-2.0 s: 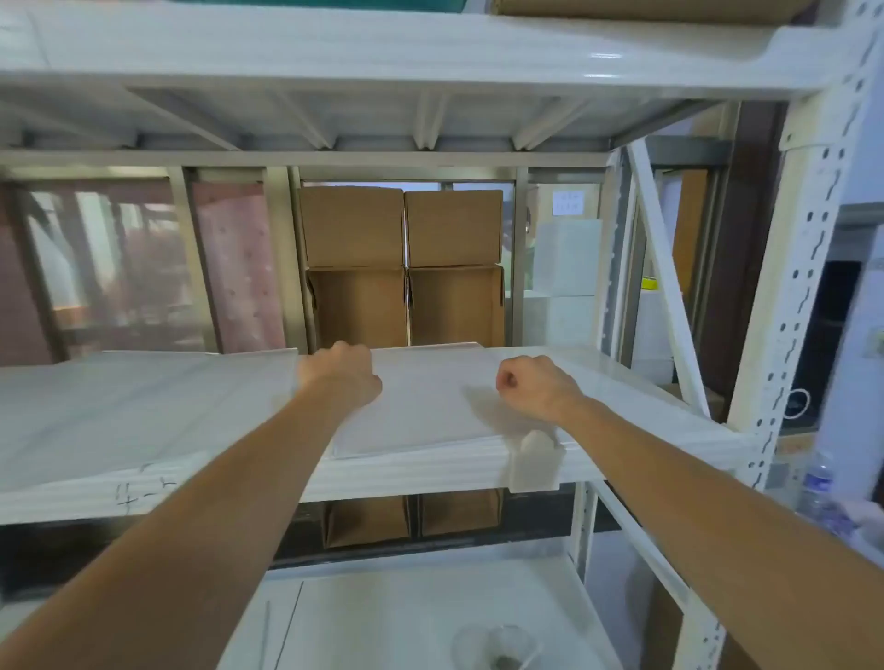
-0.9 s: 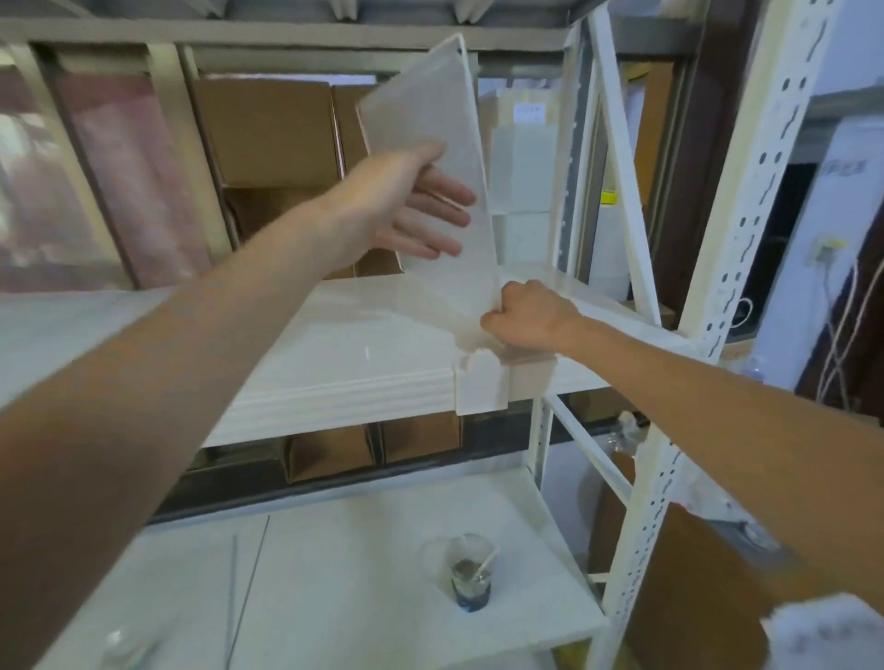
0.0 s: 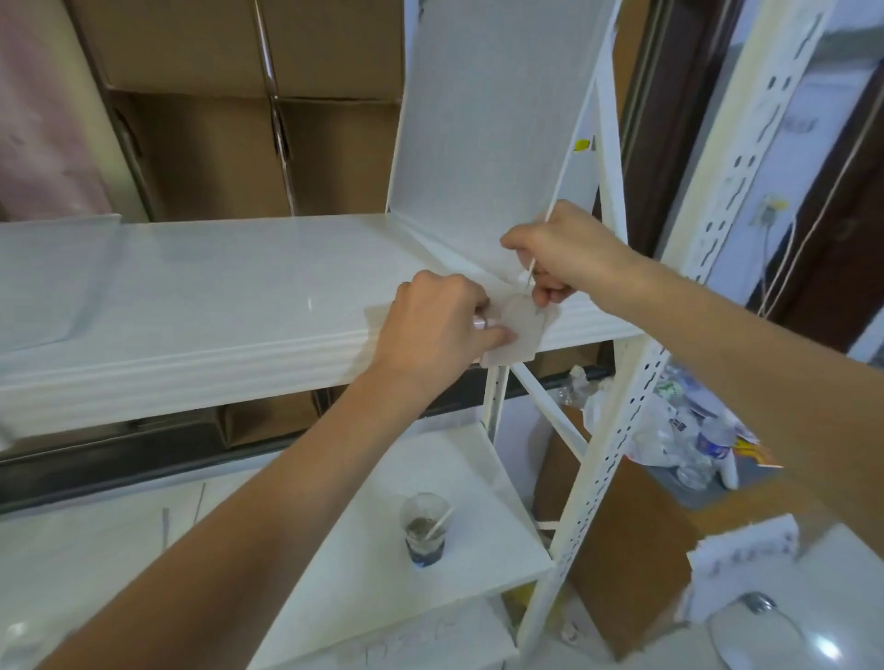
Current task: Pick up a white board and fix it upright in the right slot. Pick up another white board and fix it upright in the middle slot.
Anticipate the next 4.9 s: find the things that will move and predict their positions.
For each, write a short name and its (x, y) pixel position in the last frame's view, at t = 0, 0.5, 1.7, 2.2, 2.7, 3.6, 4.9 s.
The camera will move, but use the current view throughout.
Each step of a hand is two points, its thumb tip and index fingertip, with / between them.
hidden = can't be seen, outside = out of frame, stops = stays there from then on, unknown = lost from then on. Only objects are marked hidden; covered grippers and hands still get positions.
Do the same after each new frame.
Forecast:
translucent white board: (497, 131) (473, 151) (400, 176) (414, 151) outside stops
translucent white board: (48, 280) (48, 280) (48, 280) (48, 280) (48, 280) outside outside
white plastic slot clip: (512, 329) (514, 335) (419, 350) (409, 349) (391, 352) (354, 358) (354, 358)
left hand: (515, 325)/(478, 318) (508, 325)/(477, 315) (373, 368)/(370, 293) (358, 376)/(356, 304) outside outside outside
right hand: (508, 243)/(522, 257) (504, 248)/(516, 271) (407, 308)/(463, 338) (413, 307)/(471, 338) outside outside outside

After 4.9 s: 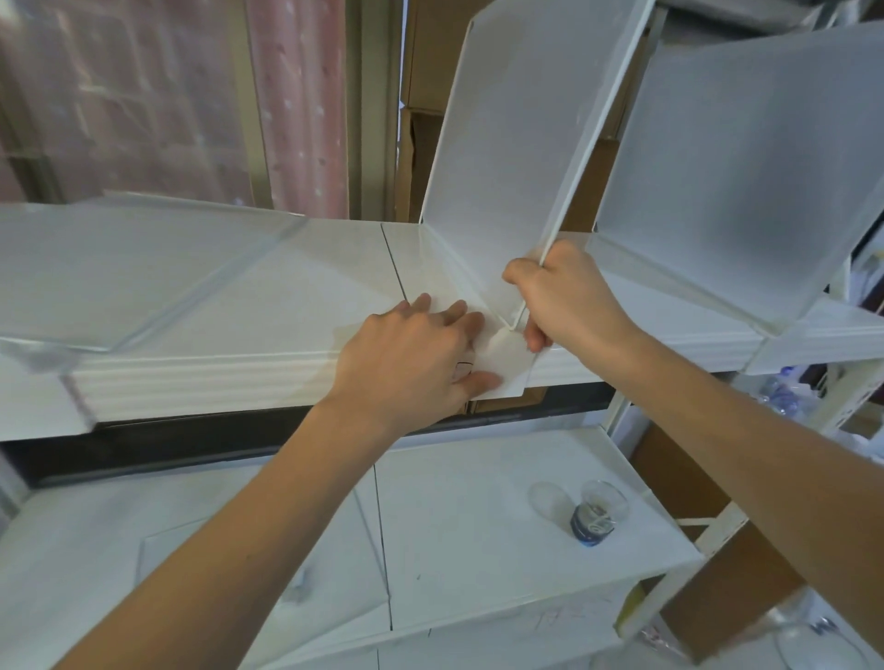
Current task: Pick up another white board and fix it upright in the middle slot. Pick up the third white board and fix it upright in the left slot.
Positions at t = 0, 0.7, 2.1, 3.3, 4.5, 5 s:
translucent white board: (525, 145) (481, 168) (446, 170) (426, 143) stops
translucent white board: (124, 269) (124, 269) (124, 269) (98, 272) (228, 61) (205, 87)
white plastic slot clip: (504, 362) (502, 365) (436, 371) (445, 375) stops
white plastic slot clip: (39, 397) (39, 397) (39, 397) (39, 397) (35, 387) (56, 387)
left hand: (496, 368)/(468, 323) (496, 365)/(470, 318) (398, 387)/(366, 312) outside outside/(27, 309) outside/(34, 317)
right hand: (516, 265)/(522, 294) (507, 263)/(514, 301) (432, 328)/(476, 358) (100, 359)/(78, 324) (28, 283)/(51, 278) (15, 303)/(47, 283)

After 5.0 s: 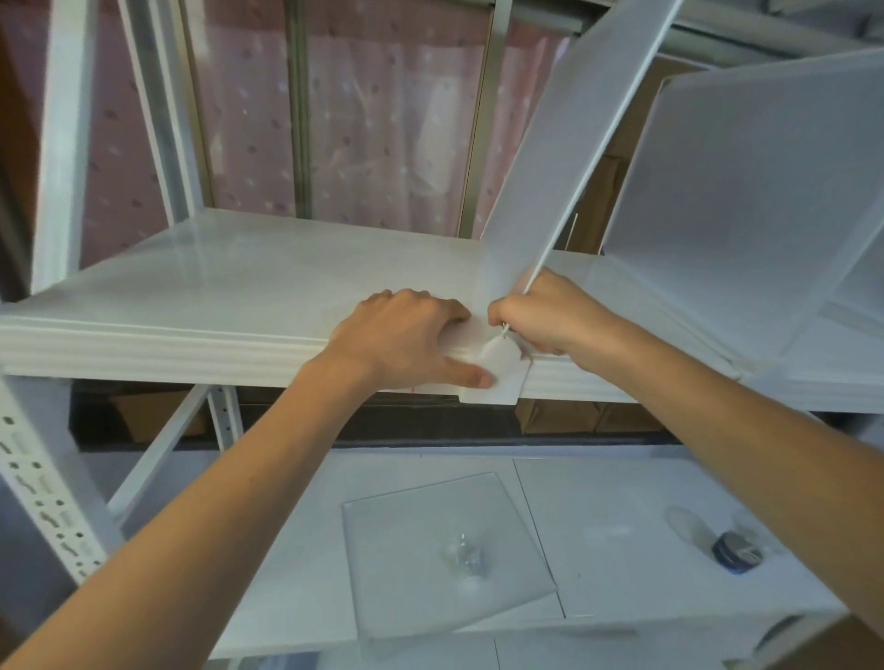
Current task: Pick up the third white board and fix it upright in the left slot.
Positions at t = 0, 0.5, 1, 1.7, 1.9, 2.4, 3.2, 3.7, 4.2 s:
translucent white board: (569, 159) (494, 163) (488, 164) (495, 166) (519, 162) (516, 165) (507, 180) (425, 185) (444, 136)
white plastic slot clip: (497, 370) (497, 371) (496, 372) (488, 375) (489, 376) (499, 371) (468, 374) (396, 372) (415, 371)
left hand: (494, 377)/(466, 319) (492, 375)/(467, 313) (495, 374)/(469, 313) (493, 371)/(463, 317) (493, 373)/(463, 319) (492, 373)/(465, 317) (361, 305)/(339, 308) (343, 305)/(322, 318) (334, 307)/(320, 316)
right hand: (491, 310)/(488, 296) (494, 306)/(515, 316) (485, 300)/(493, 300) (501, 291)/(508, 319) (505, 291)/(513, 325) (510, 281)/(536, 315) (466, 334)/(516, 374) (390, 328)/(439, 356) (408, 350)/(474, 370)

